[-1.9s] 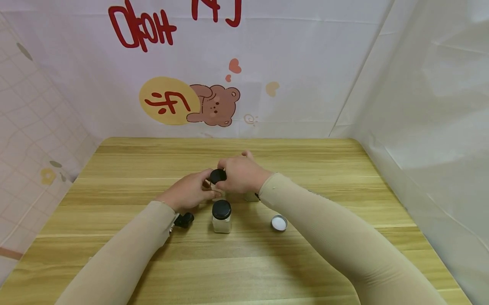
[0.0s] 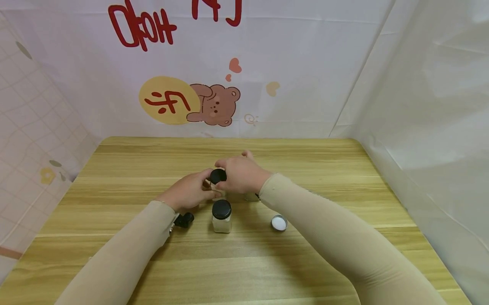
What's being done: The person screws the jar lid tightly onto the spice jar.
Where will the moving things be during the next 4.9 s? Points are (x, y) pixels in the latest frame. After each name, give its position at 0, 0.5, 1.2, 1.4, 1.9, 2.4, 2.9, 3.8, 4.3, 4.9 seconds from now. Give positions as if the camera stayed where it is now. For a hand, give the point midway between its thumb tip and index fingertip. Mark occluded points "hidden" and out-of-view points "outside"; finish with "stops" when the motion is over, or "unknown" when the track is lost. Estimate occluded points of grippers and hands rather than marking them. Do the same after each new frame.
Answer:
left hand: (222, 188) (222, 188) (222, 187) (222, 187) (222, 189) (223, 189) (223, 187) (220, 190) (217, 190) (209, 173)
right hand: (216, 180) (217, 181) (216, 181) (216, 182) (216, 182) (216, 182) (216, 181) (218, 174) (238, 159) (270, 164)

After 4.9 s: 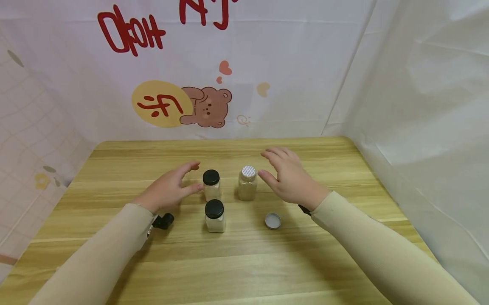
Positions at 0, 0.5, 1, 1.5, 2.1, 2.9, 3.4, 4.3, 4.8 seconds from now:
silver metal jar lid: (273, 221) (273, 221) (273, 221) (273, 221) (273, 221) (273, 222) (275, 214) (271, 177) (266, 174)
left hand: (202, 174) (218, 169) (234, 169) (241, 175) (243, 177) (244, 182) stops
right hand: (261, 163) (272, 181) (275, 197) (275, 217) (275, 223) (275, 225) (278, 218) (272, 182) (266, 179)

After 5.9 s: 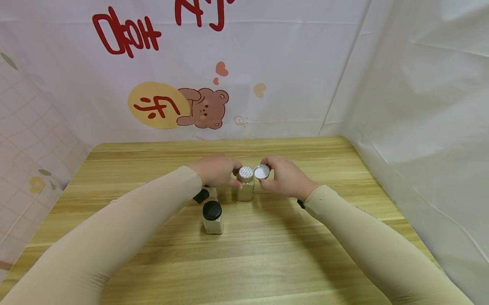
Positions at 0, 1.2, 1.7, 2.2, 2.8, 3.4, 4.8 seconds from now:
silver metal jar lid: (261, 172) (255, 168) (250, 168) (247, 170) stops
right hand: (262, 177) (253, 171) (248, 176) stops

